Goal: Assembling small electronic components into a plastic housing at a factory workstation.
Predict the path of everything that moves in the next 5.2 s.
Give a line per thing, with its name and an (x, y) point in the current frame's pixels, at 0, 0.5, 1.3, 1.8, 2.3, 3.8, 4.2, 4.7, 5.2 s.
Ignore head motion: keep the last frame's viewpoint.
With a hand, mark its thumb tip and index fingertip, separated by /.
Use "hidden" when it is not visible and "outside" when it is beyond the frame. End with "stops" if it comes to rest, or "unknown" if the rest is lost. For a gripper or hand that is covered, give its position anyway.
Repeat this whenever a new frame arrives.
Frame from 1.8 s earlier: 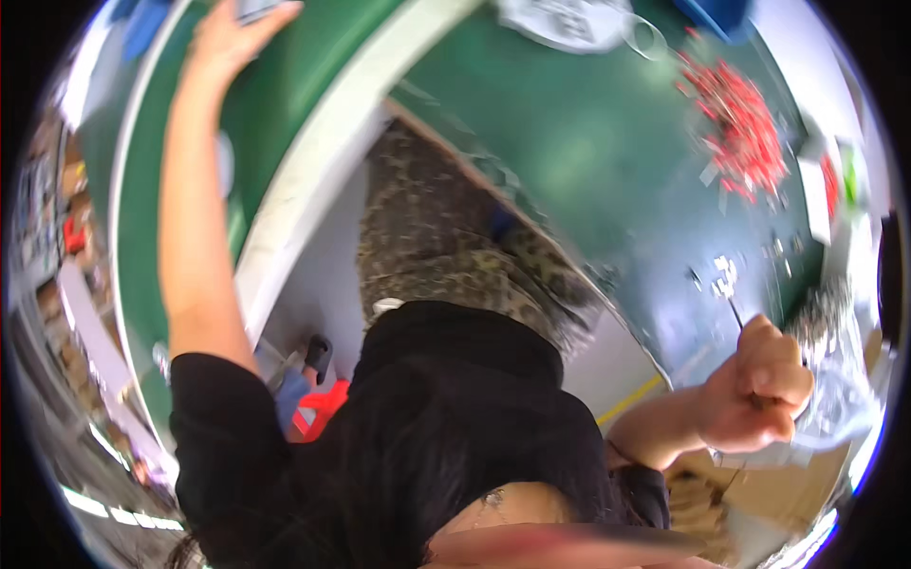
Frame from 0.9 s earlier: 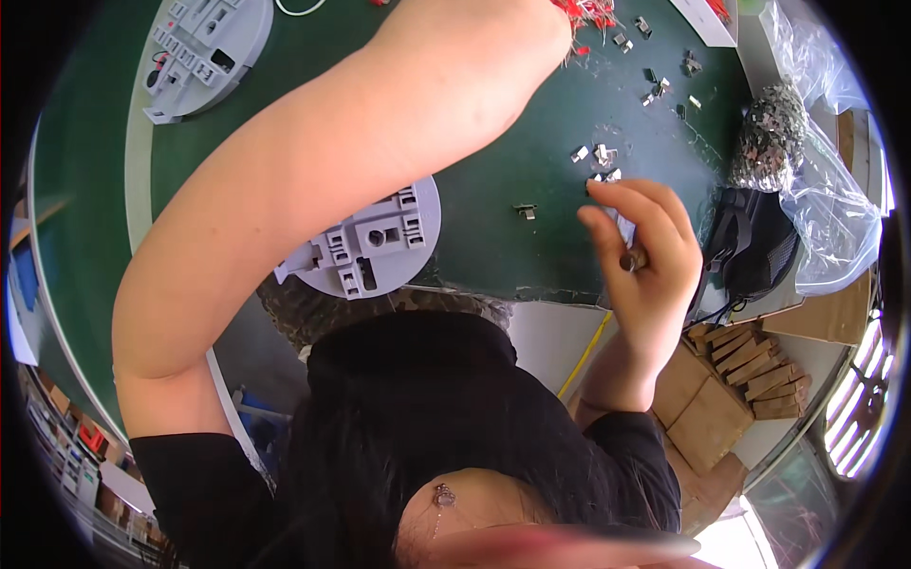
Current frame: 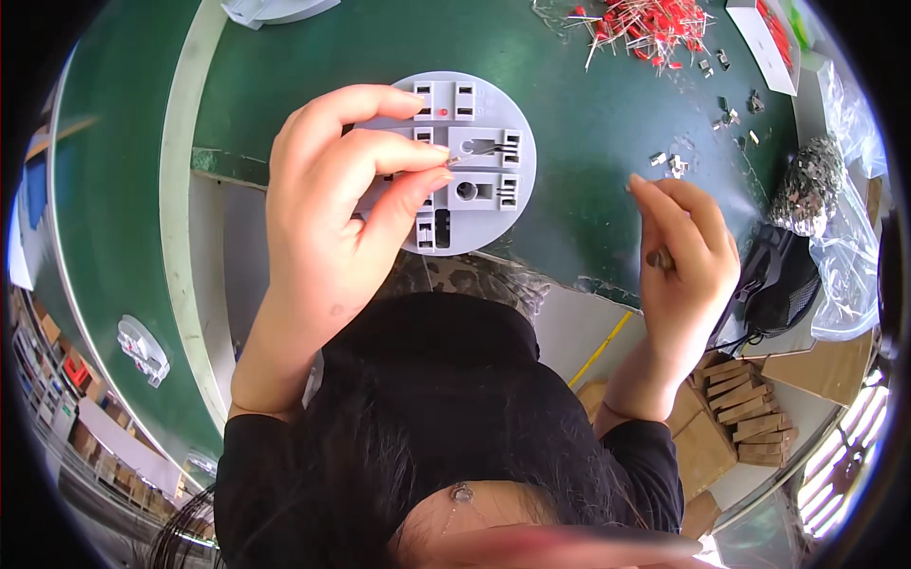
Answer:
small screwdriver: (660, 259) (670, 262) (643, 256) (631, 259) (618, 231) (647, 257) (707, 281) (691, 311) (691, 284)
red LED with wire leads: (453, 162) (482, 152) (494, 158) (494, 158) (497, 158) (481, 152) (471, 156) stops
small metal contact clip: (627, 199) (616, 198) (595, 194) (570, 170) (547, 166) hidden (657, 220) (650, 224) (643, 228)
left hand: (425, 171)/(416, 156) (431, 155)/(446, 138) (434, 155)/(449, 144) (436, 159)/(447, 151) (443, 160)/(445, 156) (435, 159)/(455, 148) (441, 152)/(439, 130) (589, 248)/(603, 216) (462, 186)/(480, 134)
right hand: (644, 210)/(643, 188) (627, 218)/(637, 191) (588, 200)/(584, 169) (590, 188)/(582, 157) (571, 170)/(567, 153) (618, 217)/(608, 189) (639, 224)/(666, 209) (619, 253)/(656, 245) (622, 232)/(667, 223)

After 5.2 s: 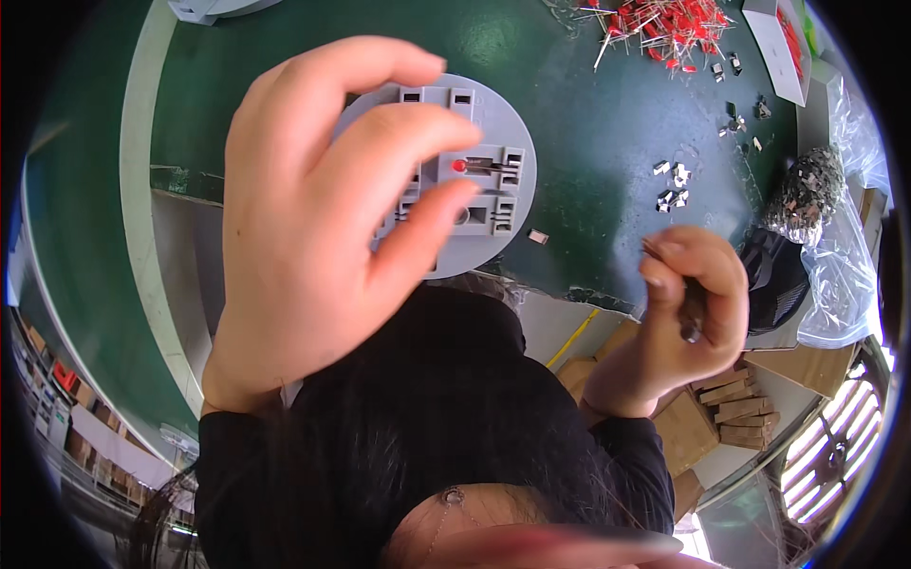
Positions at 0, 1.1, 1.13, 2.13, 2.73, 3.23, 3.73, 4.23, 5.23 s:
round grey plastic housing: (438, 175) (453, 179) (454, 178) (448, 181) (447, 181) (446, 181) (440, 189) (433, 198) (438, 207)
small screwdriver: (692, 310) (666, 298) (684, 288) (625, 260) (577, 258) (579, 257) (569, 268) (582, 249) (627, 326)
red LED with wire leads: (465, 165) (497, 169) (498, 168) (494, 163) (495, 167) (498, 167) hidden hidden (493, 177)
small metal contact clip: (648, 248) hidden hidden (570, 187) (533, 189) (539, 186) (535, 190) (508, 181) (519, 176)
left hand: (454, 200)/(477, 146) (440, 175)/(454, 166) (439, 176)/(453, 165) (440, 165)/(447, 159) stops
right hand: (624, 250)/(673, 244) (601, 214)/(644, 203) (631, 237)/(671, 219) (554, 189)/(592, 187) (526, 192)/(554, 187) (535, 188)/(561, 186) (537, 196)/(552, 194) (564, 204)/(547, 184) (624, 401)/(594, 327)

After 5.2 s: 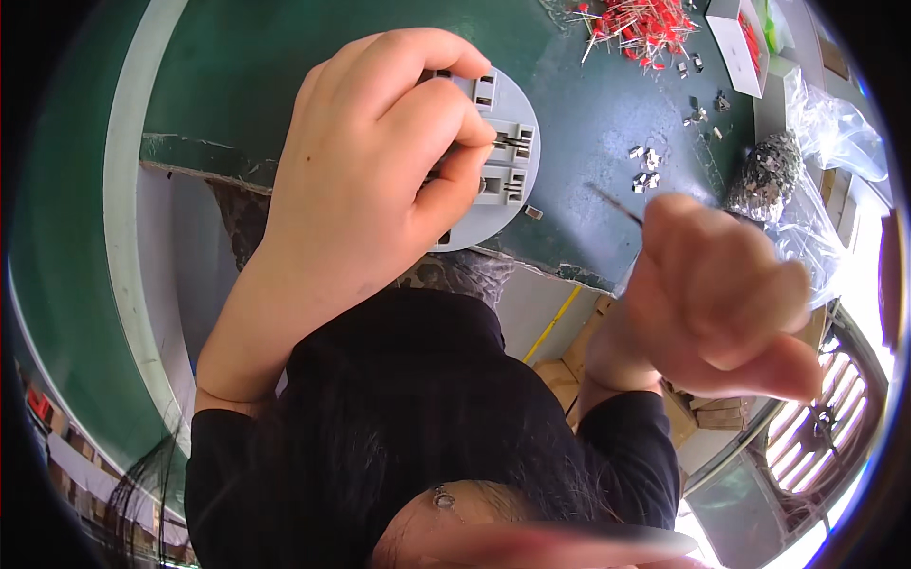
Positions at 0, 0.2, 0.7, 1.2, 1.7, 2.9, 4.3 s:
round grey plastic housing: (460, 156) (459, 150) (453, 155) (401, 107) (138, 384) stops
small screwdriver: (648, 228) (584, 192) (576, 157) (661, 146) (576, 254) (634, 290) (592, 271)
left hand: (447, 136)/(457, 131) (449, 135)/(460, 129) (421, 246)/(482, 142) (370, 202)/(358, 48) unknown
right hand: (657, 297)/(620, 234) (796, 366)/(685, 302) (817, 206)/(655, 182) (707, 190)/(666, 180) (543, 204)/(550, 188) (606, 219)/(622, 219) (537, 217)/(557, 197)

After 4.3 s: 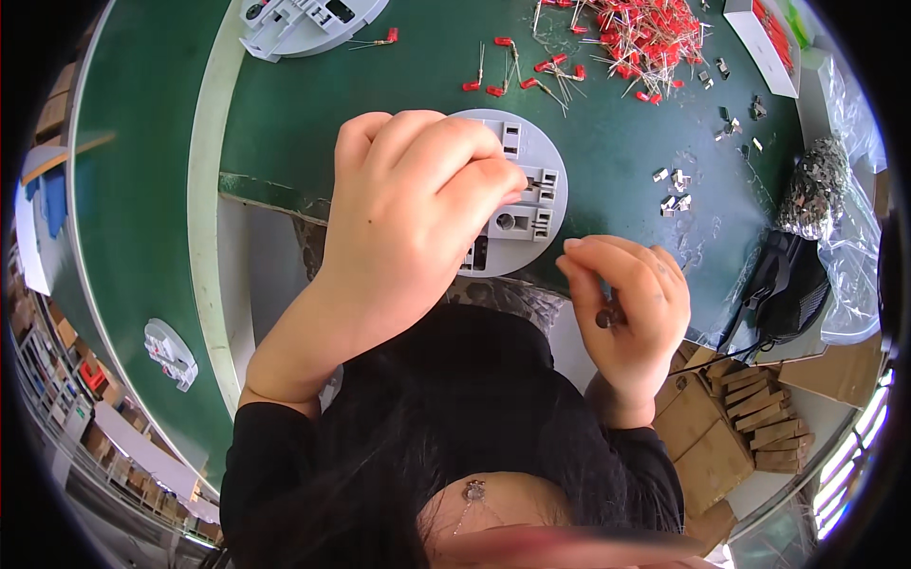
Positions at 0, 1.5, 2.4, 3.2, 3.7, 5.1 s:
round grey plastic housing: (487, 192) (514, 208) (493, 207) (500, 208) (504, 206) (495, 208)
small screwdriver: (609, 316) (632, 268) (692, 275) (636, 272) (623, 259) (722, 249)
red LED with wire leads: (524, 186) (544, 204) (530, 202) (534, 202) (537, 204) (539, 197)
small metal contact clip: hidden (586, 211) hidden (585, 207) (576, 216) (561, 197)
left hand: (494, 195)/(507, 179) (497, 203)/(509, 193) (478, 193)/(489, 191) (486, 200)/(498, 194) stops
right hand: (564, 263)/(572, 247) (596, 217)/(596, 209) (660, 224)/(643, 184) (585, 220)/(589, 207) (572, 226)/(595, 232) (619, 259)/(560, 195)

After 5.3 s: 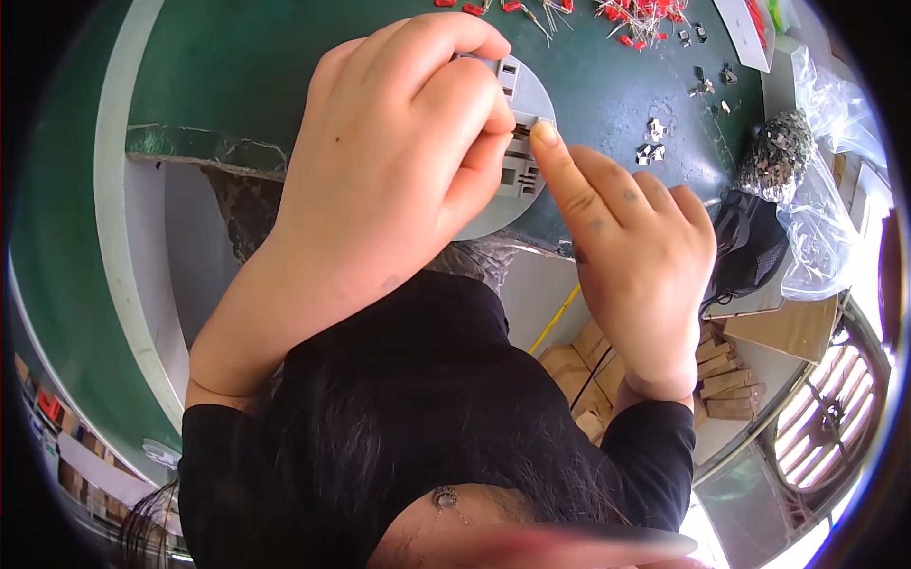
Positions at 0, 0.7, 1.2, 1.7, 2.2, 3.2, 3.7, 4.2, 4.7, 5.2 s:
round grey plastic housing: (475, 145) (476, 144) (474, 141) (477, 131) (470, 138) (287, 122) (38, 306) stops
round grey plastic housing: outside outside outside outside outside outside outside hidden (424, 107) (424, 107)
small screwdriver: (699, 211) (625, 244) (607, 200) (569, 153) (578, 168) (577, 62) (572, 16) (730, 395) (716, 282) (681, 204)
left hand: (466, 144)/(479, 139) (469, 130)/(481, 126) (465, 138)/(481, 132) (468, 136)/(482, 123) (472, 145)/(484, 127) (309, 217)/(242, 64) unknown
right hand: (599, 207)/(537, 136) (574, 188)/(550, 144) (802, 403)/(696, 325) (750, 440)/(644, 282) (795, 402)/(673, 279) (613, 33)/(588, 37) (488, 9)/outside (571, 501)/(565, 517) (692, 220)/(699, 200) (656, 159)/(659, 141)

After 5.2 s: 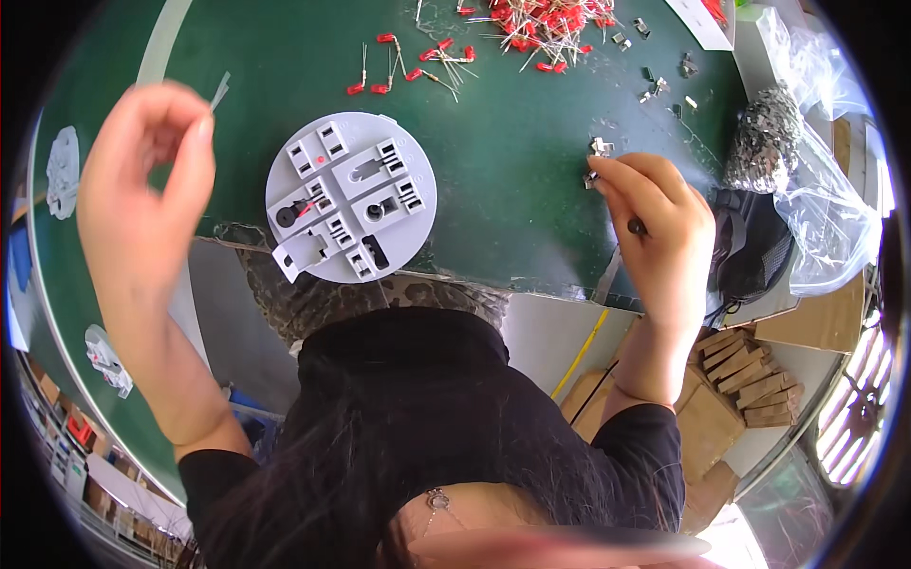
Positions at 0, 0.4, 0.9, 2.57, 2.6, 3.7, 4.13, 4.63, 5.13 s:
round grey plastic housing: (352, 198) (352, 198) (344, 175) (365, 223) (366, 222) (371, 228) (375, 227) stops
small screwdriver: (638, 226) (597, 241) (498, 266) (477, 270) (473, 268) (514, 282) (501, 267) (512, 247) (496, 254)
red LED with wire leads: (216, 97) (363, 186) (345, 152) hidden hidden (374, 215) stops
small metal contact clip: (591, 178) hidden hidden (412, 204) (412, 203) (433, 214) (440, 218) (454, 219) (444, 221)
left hand: (213, 137)/(205, 131) (340, 204)/(337, 191) (320, 163)/(324, 148) (331, 230)/(329, 221) (332, 230)/(330, 221) (344, 223)/(346, 219) (352, 230)/(349, 223) stops
right hand: (606, 184)/(602, 166) (553, 188)/(544, 167) (462, 208)/(436, 193) (447, 212)/(411, 190) (446, 213)/(408, 190) (462, 219)/(425, 198) (455, 228)/(439, 204) (459, 233)/(466, 217) (449, 232)/(461, 222)

